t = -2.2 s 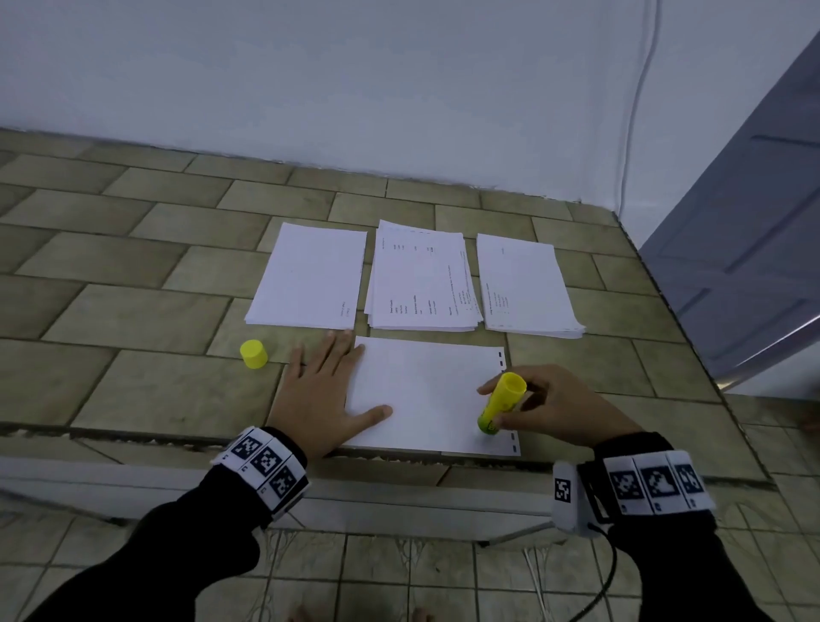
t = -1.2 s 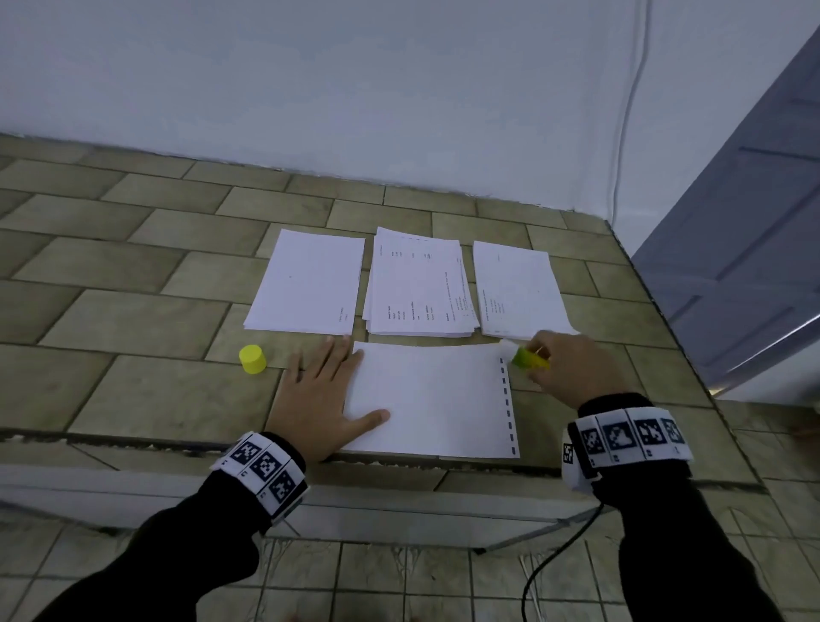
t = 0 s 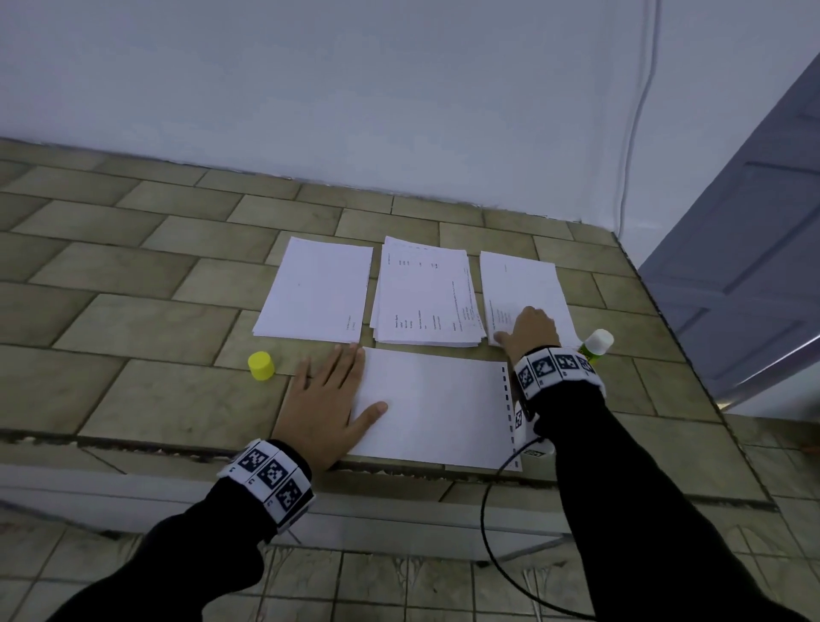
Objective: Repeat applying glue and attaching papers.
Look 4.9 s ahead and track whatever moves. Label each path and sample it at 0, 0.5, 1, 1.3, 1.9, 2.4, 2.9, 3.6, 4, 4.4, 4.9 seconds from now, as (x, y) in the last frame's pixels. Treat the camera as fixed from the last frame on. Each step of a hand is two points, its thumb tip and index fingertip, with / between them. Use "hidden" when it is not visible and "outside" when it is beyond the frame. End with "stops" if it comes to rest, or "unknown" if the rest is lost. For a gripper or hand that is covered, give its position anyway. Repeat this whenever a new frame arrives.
white sheet with printed heading and list: (524, 294) (523, 283) (431, 317) (427, 368) (436, 396) (436, 397) (440, 402) (438, 403) (437, 402) stops
left hand: (382, 399)/(360, 348) (379, 396)/(356, 349) (335, 334)/(348, 323) (358, 350)/(363, 330) (370, 389)/(379, 373) (374, 398)/(380, 380) (371, 409)/(378, 389) (370, 409)/(376, 390) (370, 411)/(378, 391) (368, 416)/(378, 394) (396, 392)/(387, 357)
right hand: (495, 332)/(521, 322) (512, 304)/(532, 298) (474, 371)/(470, 342) (479, 407)/(471, 380) (498, 422)/(500, 408) (498, 430)/(499, 404) (500, 435)/(499, 405) (497, 444)/(499, 400) (498, 442)/(499, 394) (498, 443)/(496, 397) (494, 424)/(494, 390)

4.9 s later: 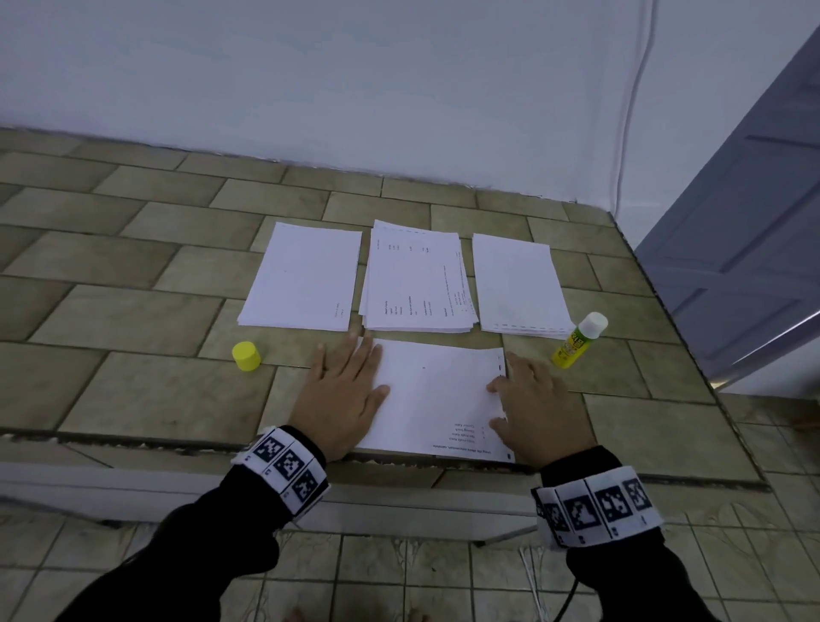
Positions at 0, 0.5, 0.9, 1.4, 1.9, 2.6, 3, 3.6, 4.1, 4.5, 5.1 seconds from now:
white sheet with printed heading and list: (425, 398) (425, 398) (425, 398) (425, 398) (425, 398) (425, 398) (424, 399) (461, 239) (421, 264) (415, 277) (415, 277)
left hand: (385, 381)/(377, 345) (379, 384)/(364, 353) (379, 381)/(363, 349) (378, 381)/(362, 349) (378, 386)/(357, 358) (391, 383)/(365, 343) (400, 392)/(369, 341) (392, 385)/(370, 334) (389, 384)/(370, 339) (389, 385)/(372, 340) (382, 343)/(380, 321)
right hand: (485, 411)/(486, 376) (405, 386)/(418, 349) (458, 372)/(483, 342) (462, 390)/(472, 350) (394, 384)/(401, 349) (484, 360)/(479, 336) (496, 346)/(489, 344) (513, 280)/(504, 268) (468, 288)/(459, 278) (461, 305)/(460, 295) (538, 280)/(554, 252)

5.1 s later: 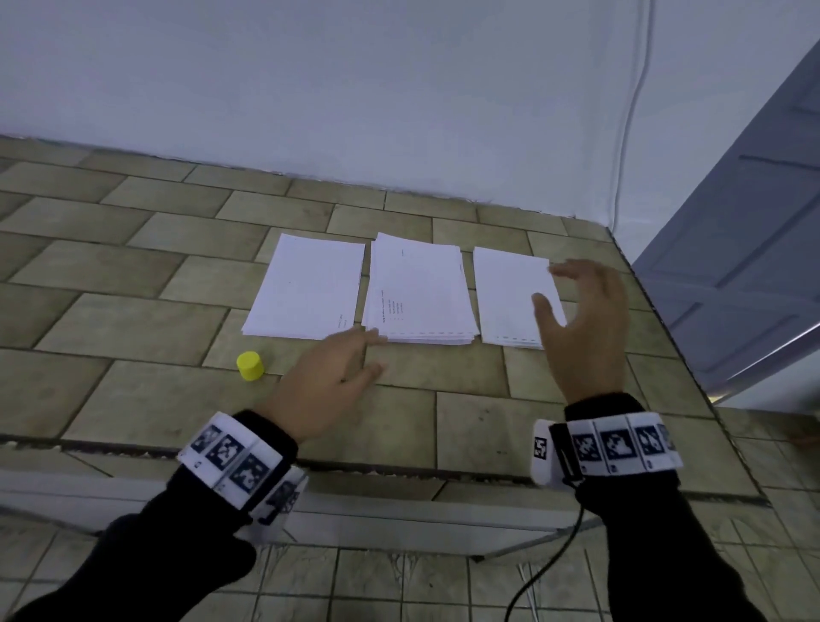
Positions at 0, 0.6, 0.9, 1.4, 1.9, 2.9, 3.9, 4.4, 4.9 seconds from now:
yellow glue stick: (574, 353) (569, 353) (563, 352) (563, 353) (554, 354) (444, 358) (387, 330) (511, 348) (403, 361)
white sheet with small corner text: (307, 286) (307, 286) (313, 279) (323, 211) (433, 411) (422, 408) stops
left hand: (388, 356)/(385, 334) (341, 329)/(317, 298) (335, 317)/(322, 294) (330, 215)/(312, 210) (397, 439)/(405, 409) (380, 408)/(357, 355) (387, 422)/(358, 356) (387, 420)/(358, 357) (393, 426)/(359, 355)
right hand: (541, 296)/(557, 269) (553, 355)/(576, 343) (552, 357)/(565, 347) (554, 357)/(568, 346) (545, 364)/(563, 345) (439, 362)/(448, 338) (374, 339)/(391, 326) (500, 356)/(512, 350) (392, 371)/(401, 365)

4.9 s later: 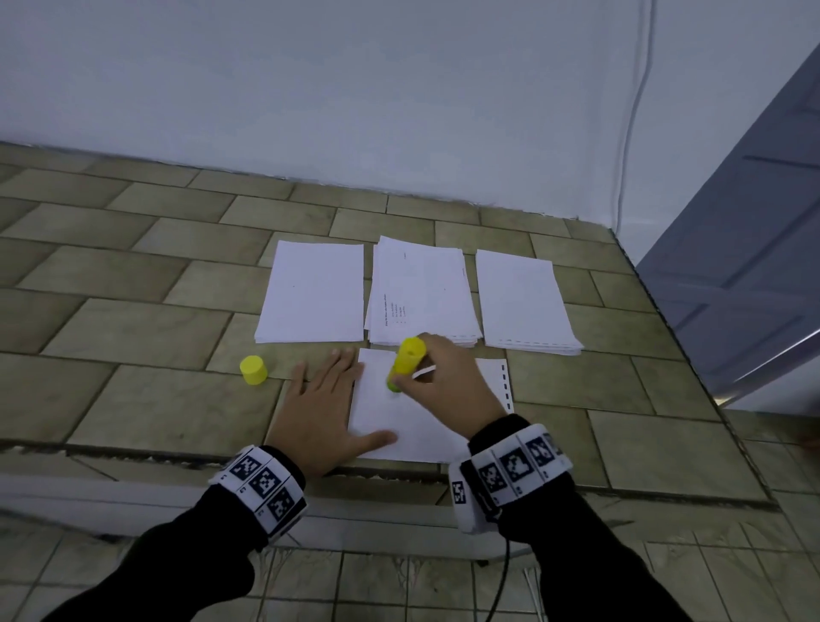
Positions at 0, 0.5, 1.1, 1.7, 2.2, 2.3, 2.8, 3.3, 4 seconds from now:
yellow glue stick: (405, 364) (431, 376) (448, 397) (407, 420) (529, 426) (510, 413) (371, 413) (387, 332) (436, 404)
left hand: (395, 430)/(360, 358) (391, 430)/(357, 358) (373, 401)/(360, 362) (361, 398)/(356, 373) (365, 402)/(359, 362) (380, 412)/(360, 360) (392, 434)/(362, 362) stops
right hand: (394, 374)/(403, 368) (422, 383)/(429, 379) (433, 404)/(440, 401) (394, 433)/(398, 418) (516, 436)/(512, 422) (492, 424)/(491, 410) (362, 427)/(366, 408) (382, 346)/(392, 334) (423, 421)/(425, 406)

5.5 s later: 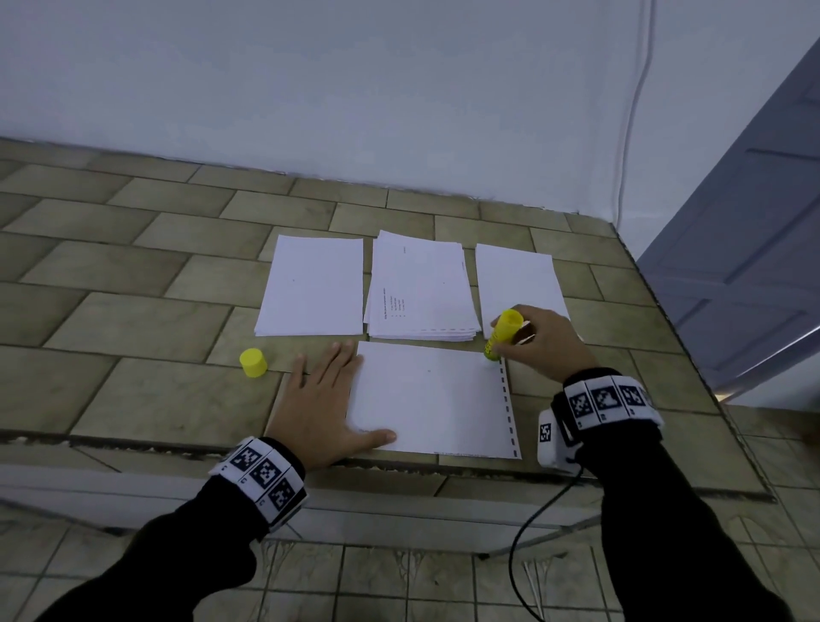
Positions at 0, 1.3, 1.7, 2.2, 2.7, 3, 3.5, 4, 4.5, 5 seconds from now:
yellow glue stick: (504, 333) (587, 347) stops
blank white perforated sheet: (520, 282) (520, 282) (520, 282) (511, 280) (457, 252) (419, 339) (437, 361) (434, 387) (428, 395) (429, 394)
left hand: (393, 431)/(359, 351) (391, 431)/(353, 351) (393, 433)/(352, 346) (387, 417)/(353, 348) (360, 377)/(346, 330) (335, 320)/(340, 313) (364, 370)/(358, 323) (365, 372)/(376, 360) (357, 386)/(367, 374) (361, 398)/(366, 381)
right hand: (493, 350)/(495, 333) (508, 363)/(522, 378) (490, 320)/(515, 311) (494, 323)/(519, 313) (475, 305)/(493, 277) (467, 392)/(466, 356) (495, 383)/(502, 345) (489, 388)/(491, 366) (493, 411)/(487, 385) (495, 418)/(489, 388)

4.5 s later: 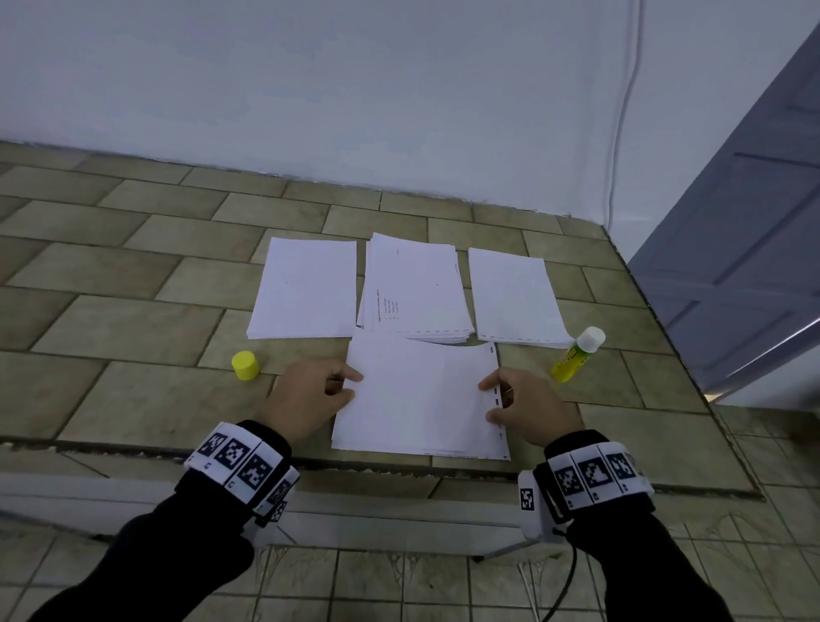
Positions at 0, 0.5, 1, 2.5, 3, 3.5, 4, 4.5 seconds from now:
left hand: (351, 388)/(361, 376) (355, 400)/(360, 383) (357, 402)/(361, 385) (374, 396)/(361, 367) stops
right hand: (487, 413)/(481, 387) (489, 420)/(483, 390) (488, 422)/(484, 392) (412, 388)/(428, 356) (395, 389)/(409, 351) (466, 391)/(486, 365) (461, 384)/(469, 351) (388, 393)/(399, 368)

